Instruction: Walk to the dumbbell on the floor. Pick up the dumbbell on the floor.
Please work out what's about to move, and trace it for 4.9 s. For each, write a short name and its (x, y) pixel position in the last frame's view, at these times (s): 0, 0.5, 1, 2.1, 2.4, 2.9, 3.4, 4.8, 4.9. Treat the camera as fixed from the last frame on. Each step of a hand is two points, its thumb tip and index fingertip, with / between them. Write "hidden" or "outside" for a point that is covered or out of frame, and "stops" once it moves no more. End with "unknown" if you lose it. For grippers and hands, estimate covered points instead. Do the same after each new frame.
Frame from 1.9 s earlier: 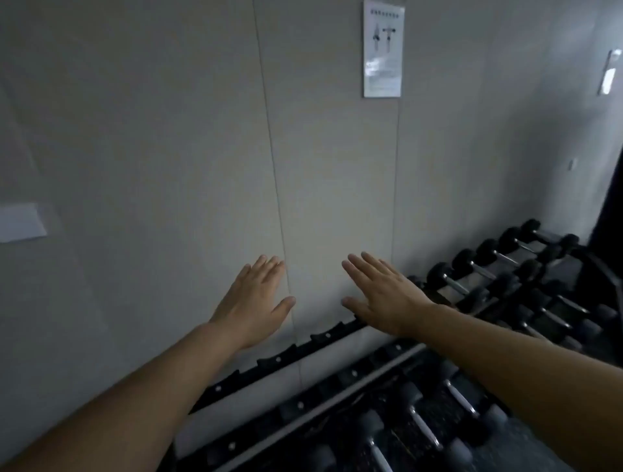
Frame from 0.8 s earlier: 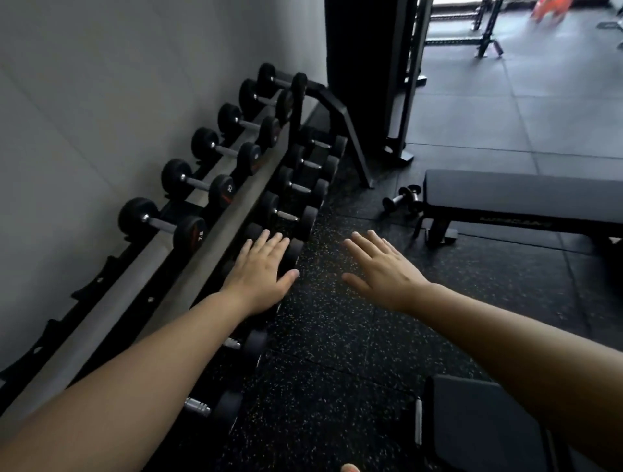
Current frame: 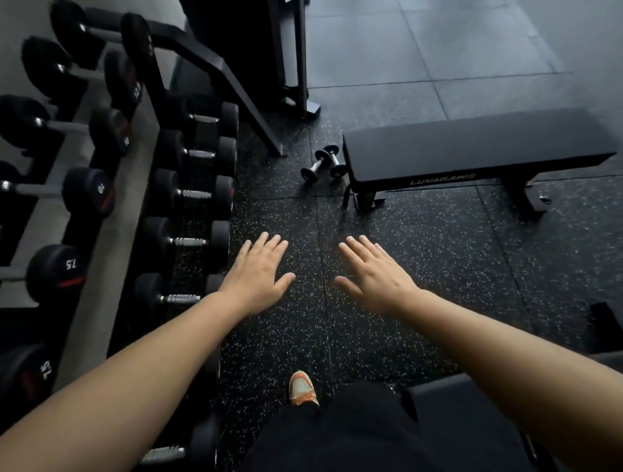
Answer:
small black dumbbell with thin ends: (316, 166) (316, 166) (316, 166) (316, 166) (316, 166) (318, 168) (310, 158) (261, 50) (259, 62)
small black dumbbell with thin ends: (335, 161) (335, 161) (335, 161) (335, 161) (335, 161) (334, 162) (335, 152) (288, 18) (281, 25)
left hand: (292, 271)/(283, 236) (312, 180)/(305, 162) (316, 116)/(308, 108) (311, 123)/(306, 122) (318, 147)/(314, 146) (322, 166)/(317, 169) (314, 154)/(310, 158) (252, 37)/(251, 37) (248, 48)/(246, 50)
right hand: (336, 275)/(343, 240) (348, 182)/(352, 165) (342, 130)/(343, 117) (328, 121)/(332, 120) (332, 146)/(339, 145) (332, 164)/(336, 162) (333, 154)/(334, 151) (278, 21)/(273, 20) (271, 27)/(264, 26)

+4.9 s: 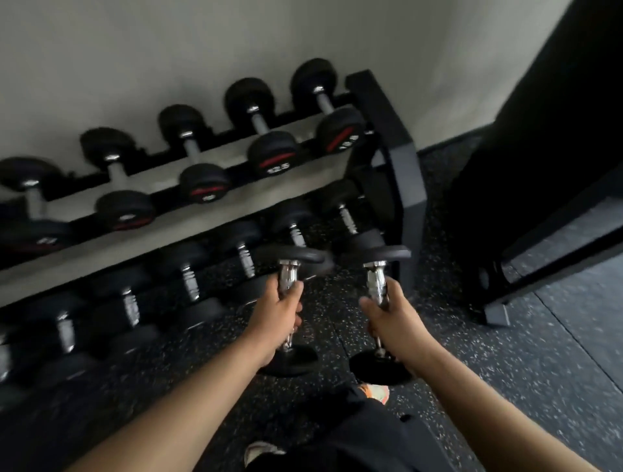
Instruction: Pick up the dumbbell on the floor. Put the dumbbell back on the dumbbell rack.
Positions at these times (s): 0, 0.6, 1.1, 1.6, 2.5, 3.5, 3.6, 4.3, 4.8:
small black dumbbell with thin ends: (288, 309) outside outside outside outside outside outside outside outside
small black dumbbell with thin ends: (379, 311) outside outside outside outside outside outside outside outside
left hand: (301, 283)/(299, 281) outside outside outside outside outside outside outside outside
right hand: (361, 298)/(369, 282) outside outside outside outside outside outside outside outside

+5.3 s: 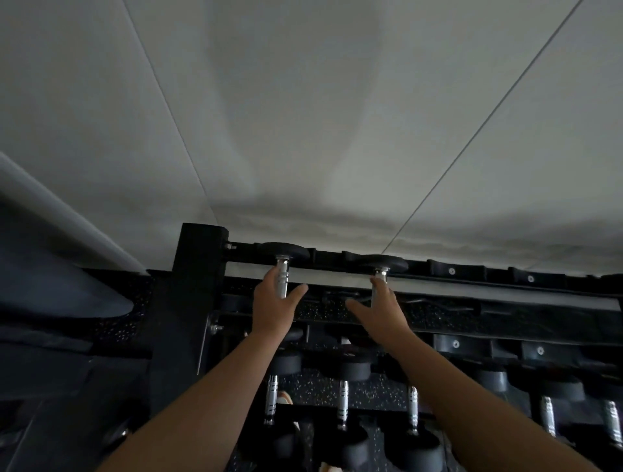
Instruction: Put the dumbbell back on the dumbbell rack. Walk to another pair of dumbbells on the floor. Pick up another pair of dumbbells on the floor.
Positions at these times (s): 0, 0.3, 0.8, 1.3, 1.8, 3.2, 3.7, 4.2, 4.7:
black dumbbell with thicker ends: (136, 443) (136, 443) (136, 443) (136, 443) (136, 443) (141, 445) (139, 454) outside outside
left hand: (307, 284)/(284, 268) (283, 333)/(261, 313) outside outside outside outside outside outside outside
right hand: (346, 300)/(371, 274) (325, 337)/(341, 300) outside/(157, 465) outside outside (123, 443)/(130, 445) (117, 456)/(130, 449) outside outside

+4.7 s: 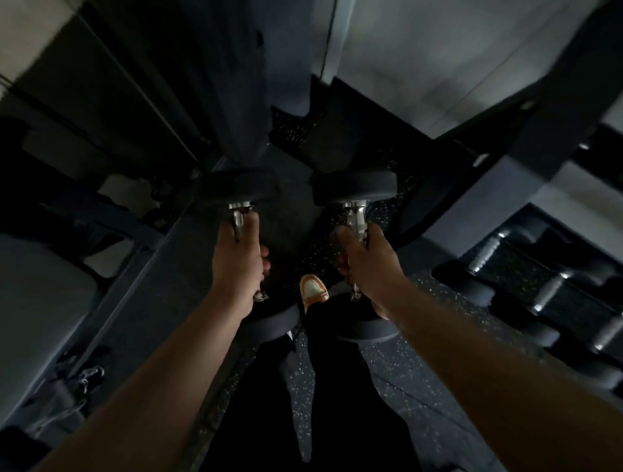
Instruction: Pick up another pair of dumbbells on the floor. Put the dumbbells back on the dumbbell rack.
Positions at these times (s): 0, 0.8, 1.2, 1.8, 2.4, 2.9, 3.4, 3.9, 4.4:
black dumbbell with thicker ends: (250, 255) outside outside outside outside outside outside outside outside
black dumbbell with thicker ends: (358, 255) outside outside outside outside outside outside outside outside
left hand: (253, 212)/(256, 221) outside outside outside outside outside outside outside outside
right hand: (341, 226)/(344, 236) outside outside outside outside outside outside outside outside

